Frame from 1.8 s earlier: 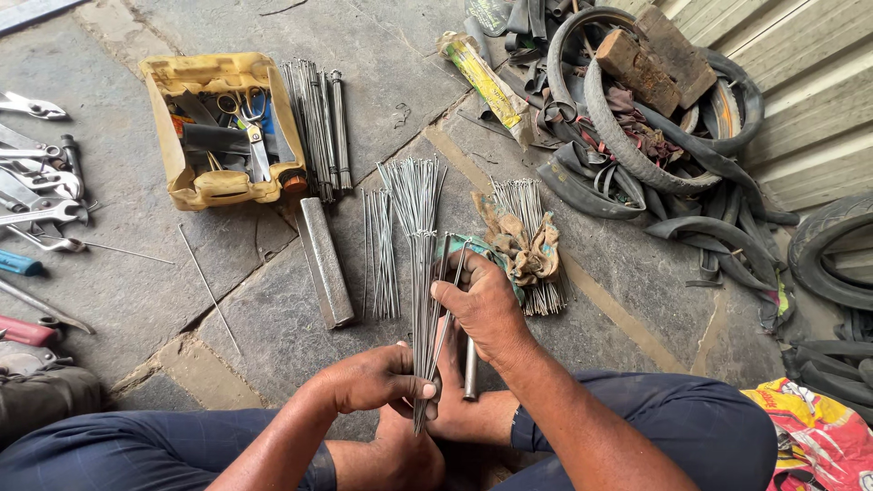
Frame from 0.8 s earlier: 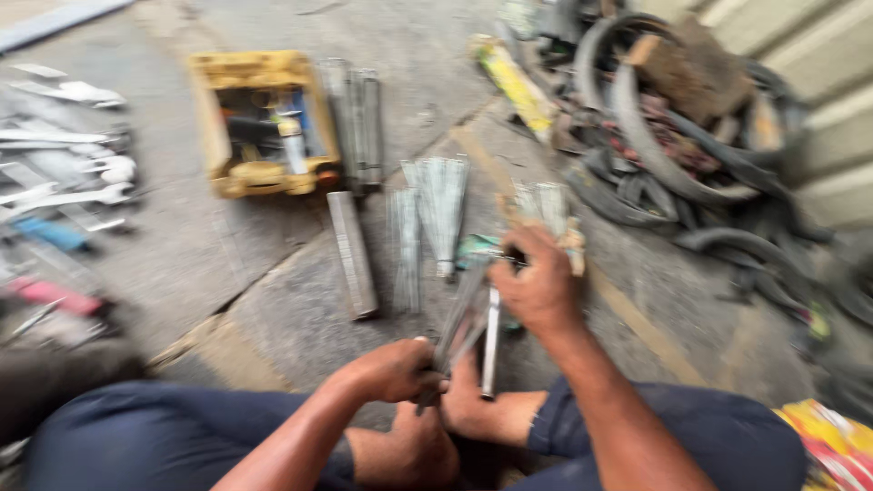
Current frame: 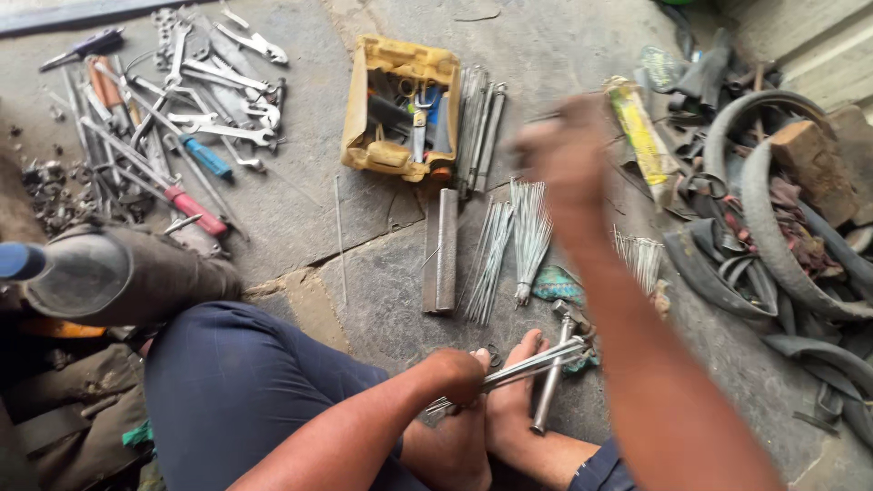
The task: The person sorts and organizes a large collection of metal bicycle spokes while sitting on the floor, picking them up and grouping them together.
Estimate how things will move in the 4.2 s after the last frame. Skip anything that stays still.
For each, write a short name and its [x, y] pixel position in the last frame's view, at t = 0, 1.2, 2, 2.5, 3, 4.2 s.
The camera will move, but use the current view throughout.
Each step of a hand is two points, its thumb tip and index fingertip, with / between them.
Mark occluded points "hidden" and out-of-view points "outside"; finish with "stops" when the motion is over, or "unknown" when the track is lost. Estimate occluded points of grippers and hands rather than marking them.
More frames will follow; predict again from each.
bundle of metal bicycle spokes: [507, 374] [494, 275] [471, 275] [484, 268] [515, 318] [547, 333]
single metal bicycle spoke: [477, 211] hidden [359, 251] stops
left hand: [468, 406]/[474, 373] [484, 283]/[486, 285] [468, 288]/[465, 289] [481, 319]/[469, 322] [513, 357]/[499, 362] [544, 360]/[555, 368]
right hand: [562, 123]/[549, 120] [489, 264]/[486, 267] [475, 278]/[475, 264] [484, 251]/[486, 252] [524, 284]/[518, 270] [556, 284]/[542, 274]

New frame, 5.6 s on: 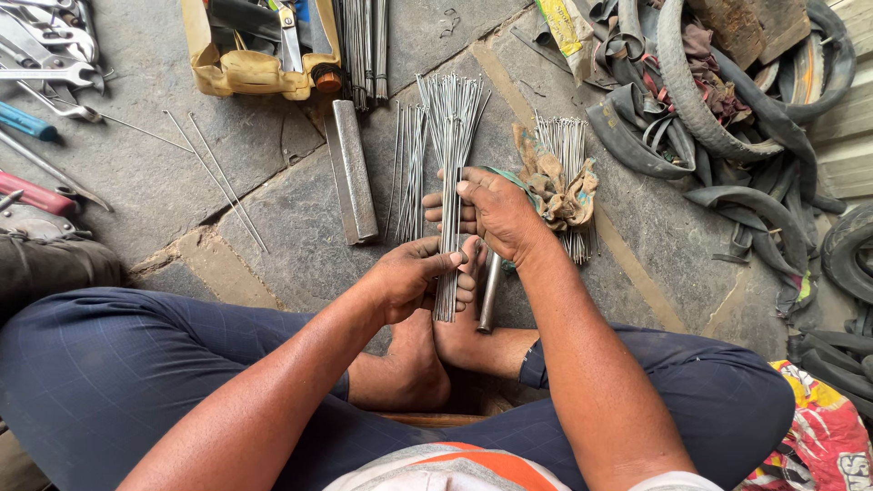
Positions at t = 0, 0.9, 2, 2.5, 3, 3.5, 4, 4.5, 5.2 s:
bundle of metal bicycle spokes: [449, 225] [461, 197] [461, 195] [462, 197] [463, 198] [465, 201] [468, 199] [465, 200] [471, 194]
single metal bicycle spoke: hidden hidden [494, 179] [499, 185] [498, 185] [498, 193] [498, 191] [492, 190] [498, 204]
left hand: [459, 251]/[472, 257] [454, 242]/[480, 244] [452, 238]/[470, 249] [455, 240]/[468, 253] [454, 238]/[469, 250] [458, 243]/[462, 257] [456, 243]/[474, 252] [455, 241]/[467, 252] [452, 242]/[454, 261]
right hand: [460, 180]/[442, 175] [464, 168]/[462, 159] [485, 158]/[488, 157] [493, 158]/[517, 129] [492, 158]/[503, 142] [500, 163]/[500, 168] [500, 159]/[513, 138] [500, 153]/[502, 155] [551, 143]/[559, 125]

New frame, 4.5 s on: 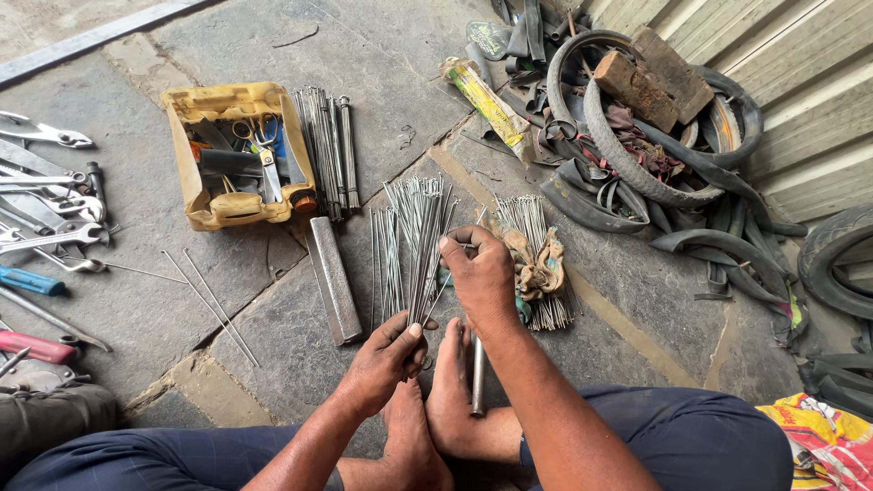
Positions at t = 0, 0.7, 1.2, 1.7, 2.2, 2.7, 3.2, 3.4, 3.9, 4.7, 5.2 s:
bundle of metal bicycle spokes: [421, 286] [428, 280] [426, 283] [421, 337] [356, 286] [354, 270] [344, 274] [344, 276] [322, 263] [326, 268] [340, 267]
single metal bicycle spoke: [454, 269] [458, 282] [458, 282] [333, 294] [209, 314] stops
left hand: [419, 325]/[433, 333] [417, 325]/[422, 343] [412, 326]/[411, 344] [418, 361]/[414, 367] [360, 293]/[371, 298] [353, 299]/[351, 286] [339, 291]/[342, 283] [337, 286]/[338, 273] [334, 291]/[331, 290] [334, 289]/[334, 287] [332, 291]/[339, 282]
right hand: [443, 242]/[446, 243] [479, 230]/[483, 215] [490, 206]/[496, 207] [343, 156]/[328, 178] [289, 203]/[284, 181] [327, 268]/[327, 271] [318, 275]/[317, 271] [314, 275]/[310, 275] [301, 264]/[302, 268] [309, 268]/[309, 268] [322, 271]/[313, 271]

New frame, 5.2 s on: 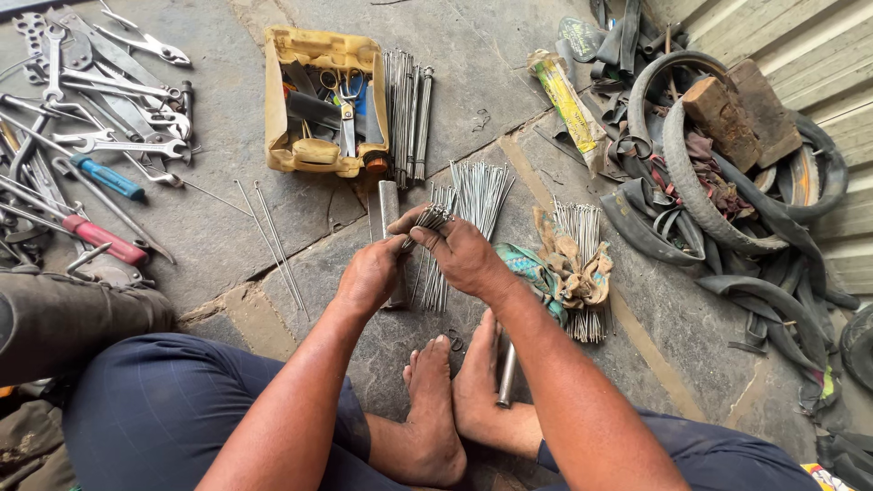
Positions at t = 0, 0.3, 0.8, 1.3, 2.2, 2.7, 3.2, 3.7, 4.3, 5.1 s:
bundle of metal bicycle spokes: [419, 232] [414, 229] [415, 223] [412, 224] [417, 231] [408, 228] [412, 230] [355, 238] [357, 242] [357, 245]
left hand: [401, 254]/[408, 246] [403, 253]/[405, 248] [405, 253]/[406, 247] [402, 253]/[403, 250] [403, 254]/[405, 249] [418, 250]/[416, 223] [406, 258]/[403, 258] [366, 259]/[372, 252] [362, 251]/[365, 238] [361, 251]/[366, 240]
right hand: [410, 232]/[399, 230] [413, 226]/[409, 203] [420, 212]/[423, 180] [428, 205]/[435, 190] [412, 228]/[410, 209] [401, 225]/[397, 221] [400, 232]/[400, 221] [342, 245]/[344, 234] [323, 243]/[339, 241] [324, 251]/[333, 237]

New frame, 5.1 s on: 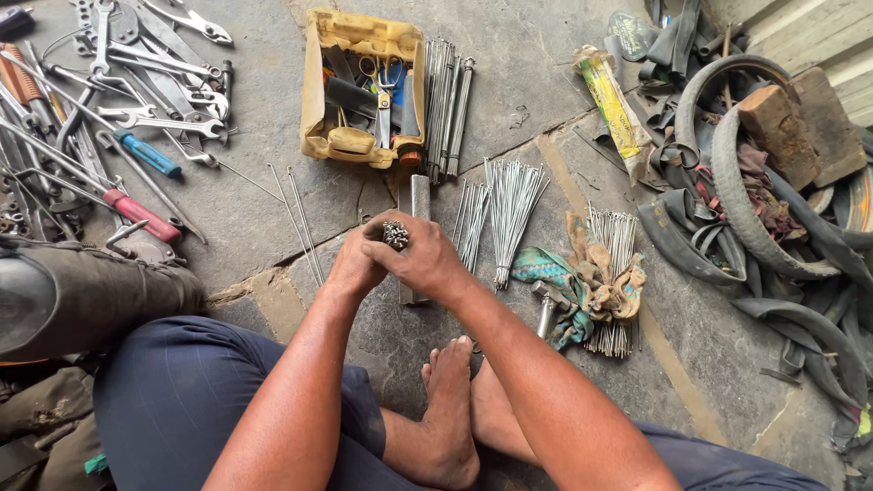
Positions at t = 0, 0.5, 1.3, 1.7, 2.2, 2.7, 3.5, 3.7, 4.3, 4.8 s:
bundle of metal bicycle spokes: [391, 241] [406, 226] [530, 276] [392, 230] [369, 236] [350, 212] [442, 281] [480, 279] [506, 303] [553, 349]
left hand: [394, 247]/[399, 236] [407, 251]/[408, 247] [500, 315]/[497, 318] [392, 257]/[385, 264] [373, 252]/[372, 257] [377, 224]/[389, 234] [458, 290]/[464, 301] [492, 323]/[507, 325] [494, 378]/[496, 385] [482, 408]/[483, 388]
right hand: [362, 247]/[371, 232] [391, 217]/[400, 220] [545, 255]/[531, 265] [393, 240]/[400, 231] [371, 248]/[375, 235] [445, 235]/[440, 230] [462, 359]/[454, 371] [477, 375]/[471, 378] [553, 363]/[547, 362] [600, 333]/[591, 313]

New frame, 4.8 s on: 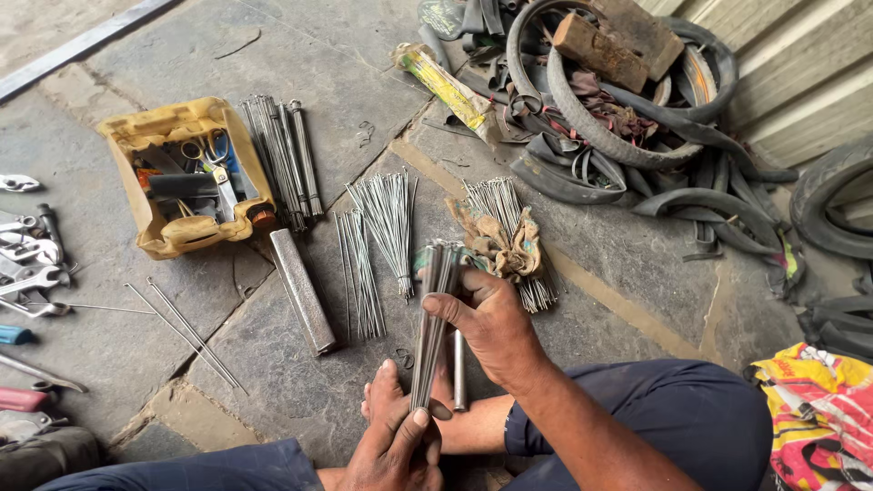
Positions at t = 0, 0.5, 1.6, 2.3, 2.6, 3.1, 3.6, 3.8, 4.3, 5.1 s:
bundle of metal bicycle spokes: [432, 327] [431, 326] [445, 338] [447, 342] [446, 342] [445, 340] [440, 338] [446, 335] [452, 343] [450, 343]
left hand: [411, 409]/[411, 389] [412, 412]/[413, 382] [404, 391]/[398, 378] [423, 345]/[395, 367] [401, 386]/[389, 376] [414, 394]/[399, 367] [409, 409]/[406, 381] [411, 409]/[422, 400] [420, 419]/[427, 408] [414, 414]/[402, 378]
right hand: [426, 301]/[423, 285] [434, 294]/[433, 281] [438, 295]/[438, 282] [439, 293]/[445, 285] [439, 294]/[442, 282] [437, 294]/[442, 282] [443, 290]/[446, 275] [456, 285]/[453, 251] [468, 285]/[460, 260] [468, 287]/[459, 260]

